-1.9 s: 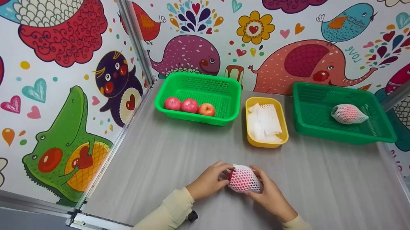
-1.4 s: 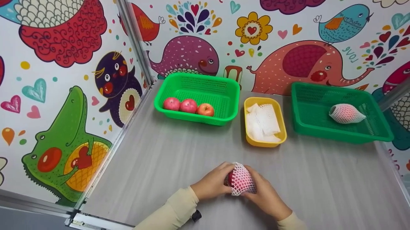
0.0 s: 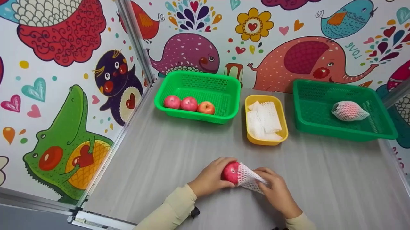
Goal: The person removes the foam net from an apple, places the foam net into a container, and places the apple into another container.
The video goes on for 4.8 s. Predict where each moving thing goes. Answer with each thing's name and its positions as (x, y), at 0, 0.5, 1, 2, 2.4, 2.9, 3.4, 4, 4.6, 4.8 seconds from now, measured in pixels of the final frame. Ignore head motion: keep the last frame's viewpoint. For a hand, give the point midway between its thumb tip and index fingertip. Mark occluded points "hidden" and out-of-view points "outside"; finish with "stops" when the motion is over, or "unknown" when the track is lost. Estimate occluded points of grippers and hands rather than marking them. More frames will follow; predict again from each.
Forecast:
red apple: (233, 172) (234, 174) (238, 175) (238, 174) (237, 171) (213, 109) (191, 75) (183, 85) (186, 91) (185, 92)
white foam net: (250, 178) (268, 166) (276, 121) (266, 116) stops
left hand: (236, 176) (236, 178) (240, 178) (241, 178) (240, 174) (217, 115) (194, 78) (184, 85) (187, 91) (187, 92)
right hand: (253, 179) (276, 162) (276, 126) (258, 137) stops

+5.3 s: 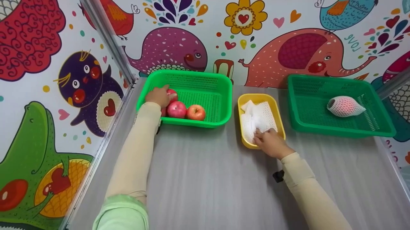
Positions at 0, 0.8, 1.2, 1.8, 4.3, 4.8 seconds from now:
red-yellow apple: (343, 106) (343, 106) (343, 106) (343, 106) (338, 115) (344, 113)
white foam net: (346, 107) (346, 107) (346, 107) (346, 107) (335, 115) (341, 113)
left hand: (172, 92) (170, 111) (178, 157) (168, 179) (158, 190) (159, 191)
right hand: (253, 139) (253, 139) (257, 141) (284, 125) (341, 122) (348, 118)

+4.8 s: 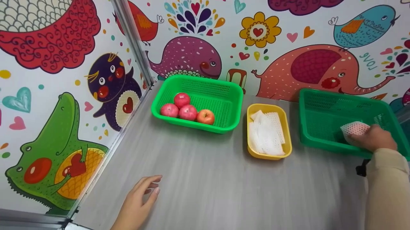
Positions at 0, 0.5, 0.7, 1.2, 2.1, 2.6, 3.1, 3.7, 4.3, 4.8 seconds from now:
red-yellow apple: (357, 132) (366, 118) (343, 127) (287, 151) (240, 179) (233, 185) (231, 185) (232, 188) (231, 189) (228, 187)
white foam net: (354, 132) (363, 117) (340, 126) (285, 149) (239, 178) (232, 183) (231, 185) (236, 188) (240, 191) (247, 188)
left hand: (162, 185) (164, 187) (169, 188) (189, 188) (228, 176) (226, 179) (227, 183) (230, 187) (231, 190) (233, 189)
right hand: (360, 138) (369, 122) (344, 123) (287, 150) (238, 177) (231, 183) (231, 183) (234, 187) (241, 192) (251, 190)

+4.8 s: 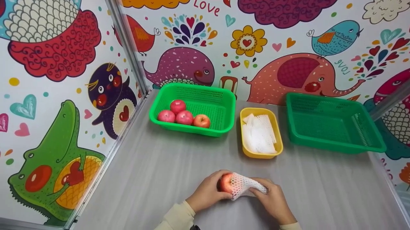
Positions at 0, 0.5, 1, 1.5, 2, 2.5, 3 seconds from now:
red-yellow apple: (229, 183) (231, 185) (231, 185) (230, 185) (230, 179) (212, 127) hidden
white foam net: (245, 185) (260, 168) (271, 113) (256, 127) stops
left hand: (232, 187) (232, 189) (232, 189) (232, 190) (231, 180) (215, 129) unknown
right hand: (249, 187) (271, 168) (278, 126) (250, 141) stops

